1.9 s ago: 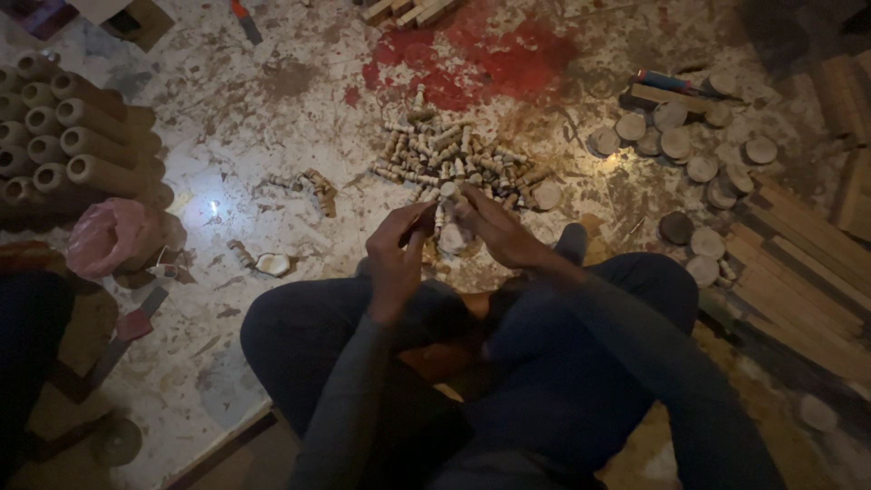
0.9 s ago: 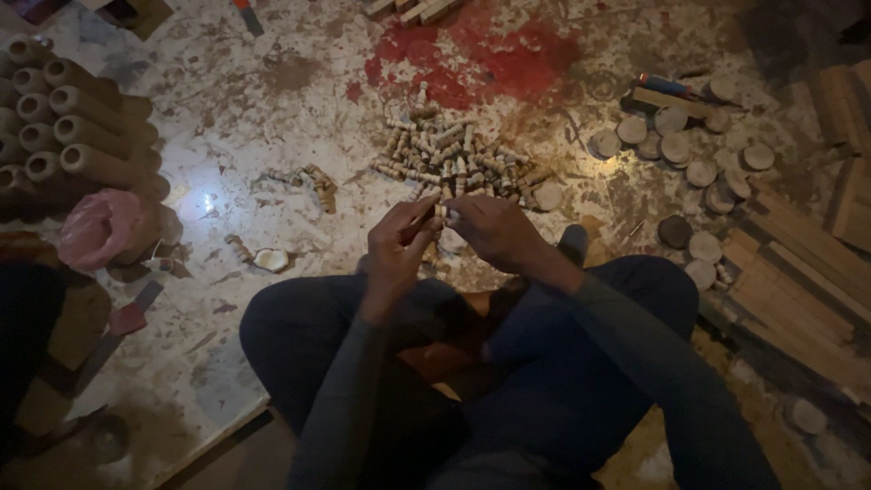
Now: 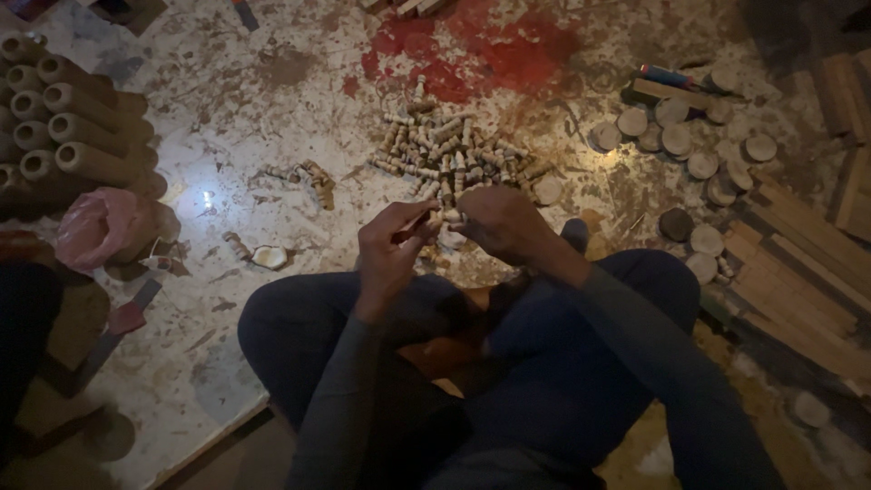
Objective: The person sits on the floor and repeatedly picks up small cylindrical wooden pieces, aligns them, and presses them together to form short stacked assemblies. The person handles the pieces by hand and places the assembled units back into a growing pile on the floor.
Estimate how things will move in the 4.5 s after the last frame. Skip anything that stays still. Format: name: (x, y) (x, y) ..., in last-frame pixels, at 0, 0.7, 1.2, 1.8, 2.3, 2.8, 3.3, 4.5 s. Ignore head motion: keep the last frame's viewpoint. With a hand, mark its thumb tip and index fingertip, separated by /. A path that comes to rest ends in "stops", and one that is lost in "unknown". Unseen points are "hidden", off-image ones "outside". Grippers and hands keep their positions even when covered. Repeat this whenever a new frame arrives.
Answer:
folded reddish-brown sandpaper: (415, 225) (417, 225) (413, 221) (421, 229) (399, 217) (414, 224) (417, 221) (421, 220)
left hand: (436, 223)/(433, 201) (435, 220)/(431, 201) (435, 223)/(436, 207) (433, 227)/(427, 206) (408, 208)/(409, 191) (425, 220)/(426, 200) (434, 218)/(436, 208) (437, 220)/(434, 203)
right hand: (449, 229)/(469, 217) (454, 222)/(450, 217) (450, 230)/(465, 214) (458, 229)/(455, 223) (452, 223)/(435, 223) (452, 219)/(445, 204) (458, 226)/(462, 207) (456, 220)/(457, 206)

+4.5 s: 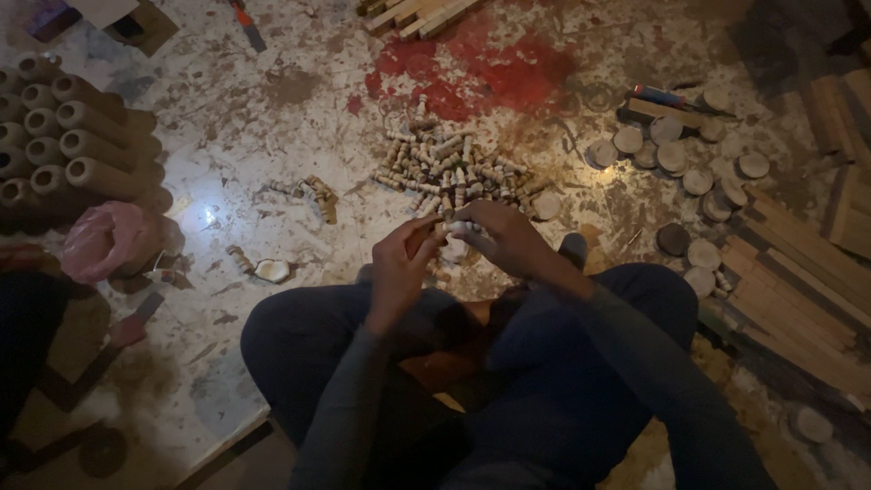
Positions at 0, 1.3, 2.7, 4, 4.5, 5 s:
left hand: (438, 235)/(435, 217) (432, 231)/(432, 219) (444, 236)/(441, 224) (442, 237)/(442, 222) (448, 241)/(450, 219) (433, 255)/(445, 223)
right hand: (456, 235)/(457, 221) (456, 236)/(457, 216) (463, 245)/(448, 226) (452, 242)/(445, 236) (464, 233)/(454, 246) (454, 240)/(454, 237)

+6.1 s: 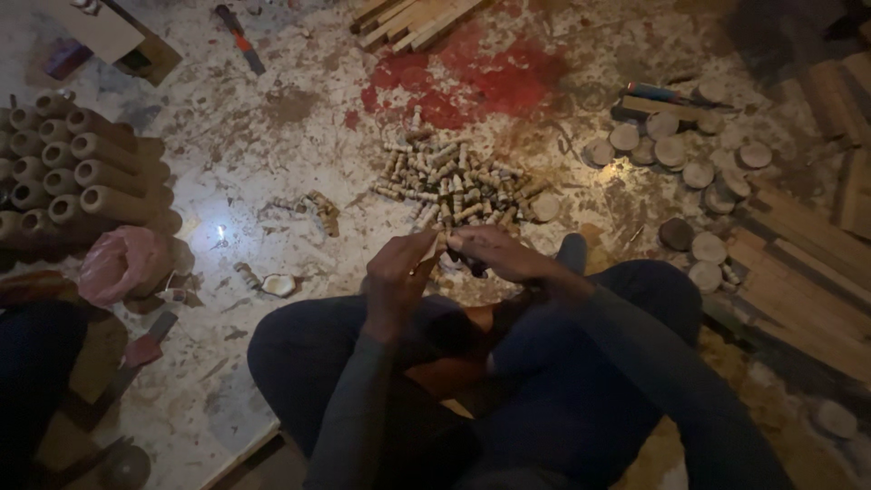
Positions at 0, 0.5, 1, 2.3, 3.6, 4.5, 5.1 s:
small turned wooden piece: (449, 240) (454, 221) (447, 232) (450, 236) (443, 247) (450, 240) (449, 242)
left hand: (437, 250)/(431, 231) (424, 237)/(425, 219) (438, 245)/(433, 221) (444, 244)/(438, 232) (418, 259)/(425, 228) (432, 244)/(436, 226) (436, 245)/(432, 232)
right hand: (453, 239)/(464, 259) (455, 232)/(453, 226) (454, 247)/(440, 225) (467, 242)/(462, 223) (453, 243)/(435, 258) (456, 254)/(464, 243) (454, 255)/(460, 240)

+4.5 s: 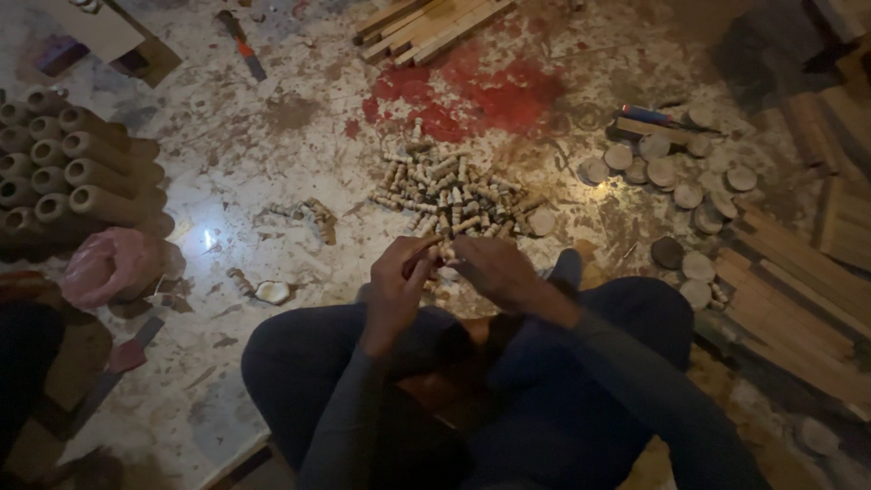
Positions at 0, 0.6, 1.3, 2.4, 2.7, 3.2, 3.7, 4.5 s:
left hand: (431, 255)/(435, 237) (435, 256)/(432, 243) (422, 251)/(417, 239) (438, 254)/(429, 234) (441, 253)/(439, 231) (432, 252)/(426, 242) (418, 249)/(417, 246) (436, 249)/(435, 245)
right hand: (453, 266)/(461, 255) (451, 267)/(457, 252) (459, 241)/(448, 259) (455, 255)/(446, 261) (455, 252)/(454, 267) (448, 253)/(459, 250) (452, 254)/(460, 243) (446, 262)/(453, 246)

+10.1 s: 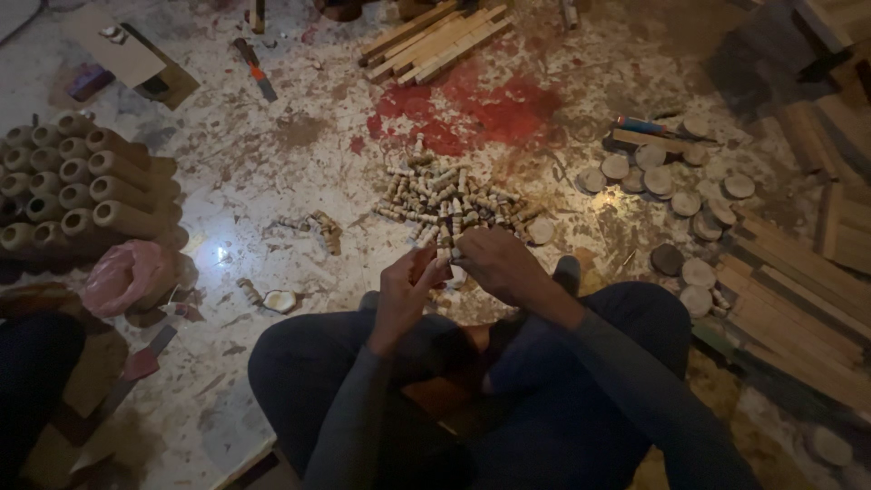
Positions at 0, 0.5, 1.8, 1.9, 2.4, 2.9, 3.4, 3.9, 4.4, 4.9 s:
small turned wooden piece: (450, 255) (449, 257) (458, 219) (449, 200) (445, 209) (444, 212) (446, 203) (455, 211) (447, 213) (447, 215)
folded reddish-brown sandpaper: (423, 260) (425, 266) (442, 225) (432, 205) (425, 214) (419, 215) (412, 213) (439, 219) (425, 217) (423, 221)
left hand: (442, 262)/(438, 249) (442, 265)/(433, 249) (443, 237)/(448, 208) (435, 208)/(440, 185) (431, 217)/(428, 198) (435, 216)/(433, 204) (422, 207)/(424, 193) (427, 222)/(438, 195) (433, 220)/(429, 198) (430, 215)/(425, 206)
right hand: (459, 265)/(467, 255) (452, 273)/(455, 248) (460, 222)/(447, 210) (447, 209)/(439, 187) (447, 226)/(448, 216) (454, 221)/(453, 209) (448, 219)/(447, 203) (455, 210)/(447, 226) (449, 221)/(438, 214) (447, 221)/(444, 211)

